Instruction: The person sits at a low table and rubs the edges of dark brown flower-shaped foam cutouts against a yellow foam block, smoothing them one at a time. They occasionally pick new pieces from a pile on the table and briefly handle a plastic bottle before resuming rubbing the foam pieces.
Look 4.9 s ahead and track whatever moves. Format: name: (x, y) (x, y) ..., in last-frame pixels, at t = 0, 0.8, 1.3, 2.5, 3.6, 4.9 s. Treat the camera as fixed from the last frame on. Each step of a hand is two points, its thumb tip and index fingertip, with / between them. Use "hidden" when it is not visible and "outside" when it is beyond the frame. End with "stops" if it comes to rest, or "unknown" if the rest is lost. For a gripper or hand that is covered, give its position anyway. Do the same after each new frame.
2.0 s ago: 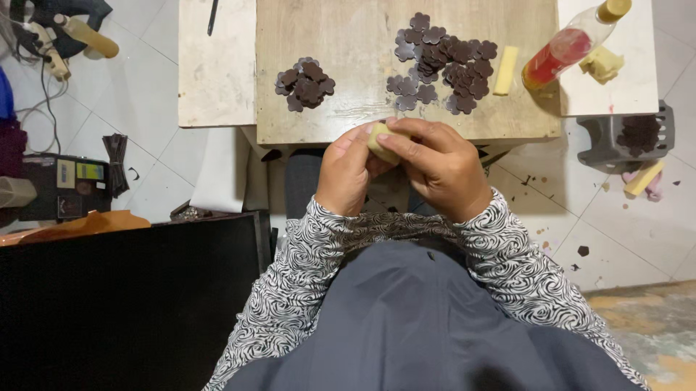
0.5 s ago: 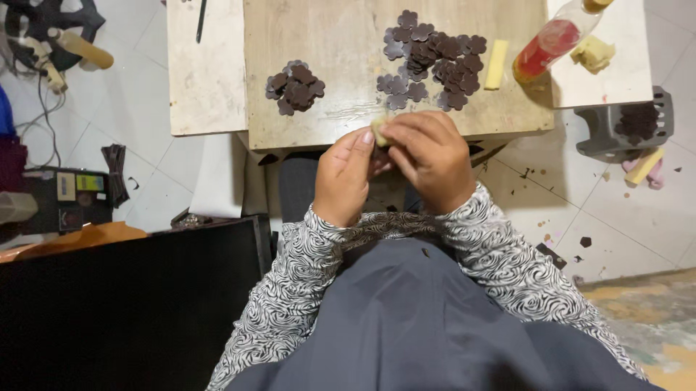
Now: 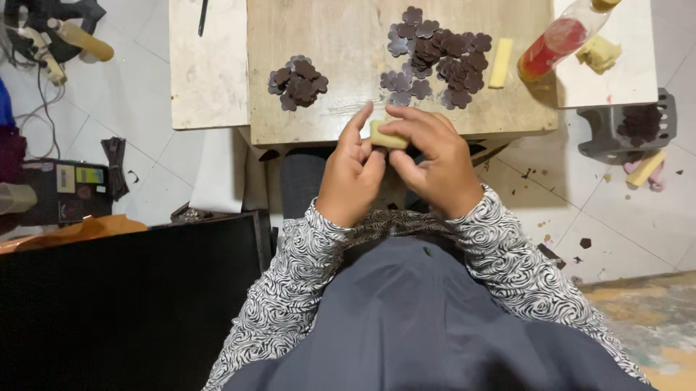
small yellow foam block: (387, 135) (382, 133) (382, 143) (401, 129) (384, 148) (406, 140)
dark brown flower-shaped cutout: hidden hidden (383, 123) (380, 129) (374, 127) (379, 143)
left hand: (382, 155)/(368, 106) (384, 140)/(394, 122) (371, 129)/(387, 123) (371, 135)/(385, 117) (359, 135)/(370, 122) (365, 145)/(358, 111)
right hand: (398, 150)/(389, 125) (400, 143)/(393, 120) (393, 149)/(389, 131) (404, 139)/(400, 122) (389, 151)/(386, 139) (406, 137)/(404, 123)

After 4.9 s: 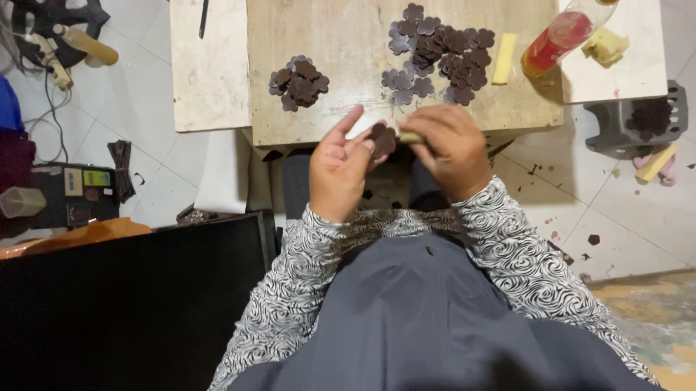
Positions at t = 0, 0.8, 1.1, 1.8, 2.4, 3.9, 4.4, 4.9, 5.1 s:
small yellow foam block: (410, 137) (379, 135) (399, 131) (409, 132) (389, 139) (400, 158) (407, 156) stops
dark brown flower-shaped cutout: (382, 140) hidden hidden (405, 159) hidden (381, 153) (356, 161) (359, 159) (361, 158)
left hand: (367, 143)/(360, 109) (371, 142)/(373, 115) (379, 146)/(384, 122) (397, 147)/(395, 117) (380, 145)/(377, 117) (369, 141)/(374, 126) (355, 145)/(361, 136) (360, 145)/(364, 135) (362, 146)/(364, 136)
right hand: (410, 134)/(408, 120) (390, 151)/(383, 125) (398, 141)/(394, 121) (421, 130)/(420, 114) (407, 157)/(388, 131) (406, 149)/(394, 149) (407, 148)/(403, 140) (408, 141)/(403, 133) (407, 142)/(404, 135)

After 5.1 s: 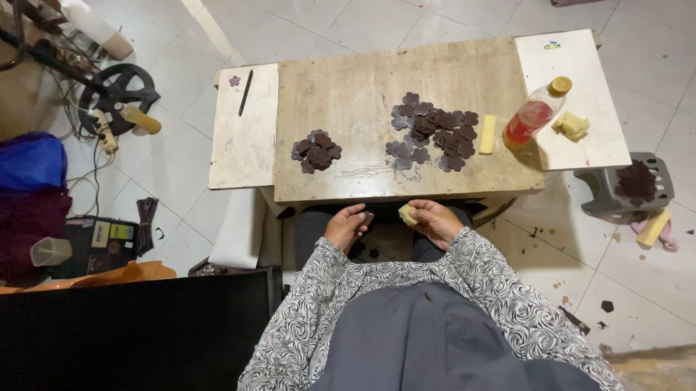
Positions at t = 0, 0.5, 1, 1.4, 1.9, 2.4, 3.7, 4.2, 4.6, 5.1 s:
small yellow foam block: (408, 214) (423, 103) (381, 174) (389, 171) (388, 174) (399, 174) (578, 87) (558, 87) (563, 83) (634, 70)
dark brown flower-shaped cutout: (367, 219) (382, 138) (388, 184) (378, 176) (373, 182) (376, 185) (350, 213) (357, 163) (363, 159) (360, 156)
plastic bottle with red label and yellow cap: (535, 113) (535, 113) (535, 113) (535, 113) (535, 113) (535, 113) (535, 113) (533, 120) (535, 118) (549, 99)
left hand: (367, 209)/(369, 201) (367, 147)/(370, 132) (380, 183)/(371, 149) (372, 182)/(361, 149) (364, 185)/(371, 172) (369, 186)/(375, 169) (344, 212)/(350, 203) (357, 151)/(361, 142) (362, 148)/(362, 138) (360, 144)/(360, 133)
right hand: (407, 206)/(404, 200) (423, 117)/(428, 89) (395, 178)/(385, 164) (400, 178)/(391, 164) (392, 183)/(388, 175) (398, 186)/(397, 181) (586, 109)/(586, 91) (565, 100)/(560, 84) (567, 90)/(570, 67) (620, 72)/(637, 50)

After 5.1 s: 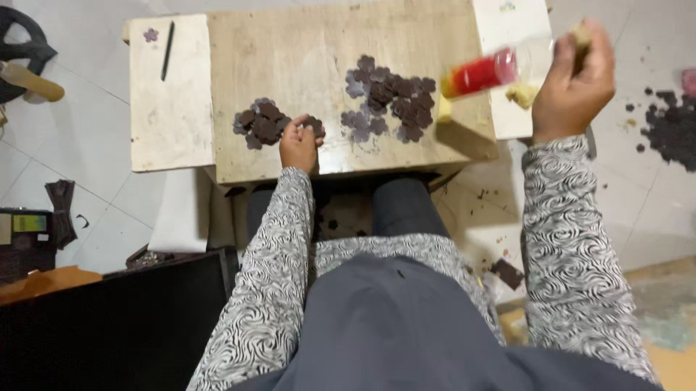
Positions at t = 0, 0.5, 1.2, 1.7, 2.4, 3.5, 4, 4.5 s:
small yellow foam block: (580, 39) (554, 51) (512, 69) (545, 62) hidden (473, 86) (495, 79) hidden
plastic bottle with red label and yellow cap: (502, 67) (528, 23) (429, 93) (454, 92) (493, 68) (411, 110) (429, 110) (467, 109)
right hand: (567, 40)/(583, 19) (507, 70)/(499, 55) (497, 73)/(507, 54) (553, 68)/(542, 47) (485, 80)/(472, 72) (463, 90)/(478, 67) (502, 81)/(486, 69) (486, 90)/(467, 79)

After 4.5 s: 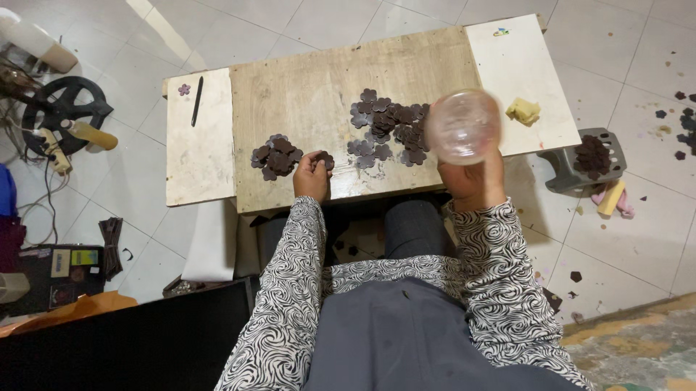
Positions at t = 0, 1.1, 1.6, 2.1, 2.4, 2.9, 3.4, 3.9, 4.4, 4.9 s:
small yellow foam block: hidden (442, 117) (479, 108) (518, 103) (511, 110) (509, 109) (512, 108) (534, 112) (460, 157) (439, 180)
plastic bottle with red label and yellow cap: (462, 128) (414, 142) (443, 136) (483, 129) (481, 134) (481, 133) (478, 134) (450, 143) stops
right hand: (479, 109)/(460, 101) (438, 123)/(444, 102) (474, 114)/(479, 94) (514, 110)/(523, 89) (512, 117)/(515, 96) (515, 117)/(512, 94) (512, 108)/(516, 87) (527, 105)/(543, 89) (462, 147)/(457, 158) (443, 165)/(439, 164)

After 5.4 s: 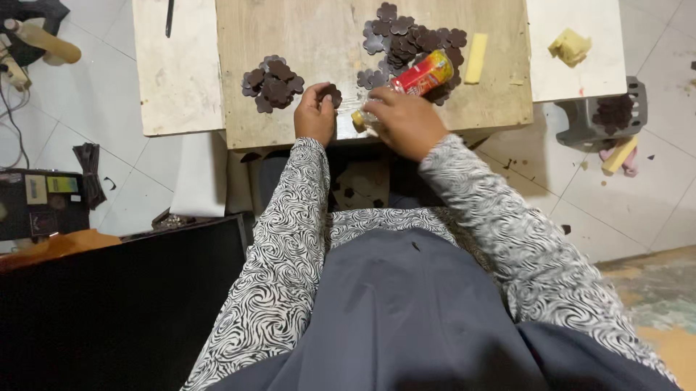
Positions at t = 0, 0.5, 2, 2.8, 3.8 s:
small yellow foam block: (370, 115) hidden (600, 42) (322, 100) (302, 140)
dark brown flower-shaped cutout: (329, 97) (332, 96) (332, 96) (336, 118) hidden
plastic bottle with red label and yellow cap: (408, 85) (406, 76) (543, 26) stops
left hand: (332, 87)/(330, 72) (335, 85)/(335, 70) (334, 86)/(333, 71) (324, 123)/(333, 108) (305, 139)/(303, 107)
right hand: (374, 123)/(369, 107) (365, 120)/(364, 111) outside/(611, 9) (350, 117)/(326, 95) (327, 138)/(302, 127)

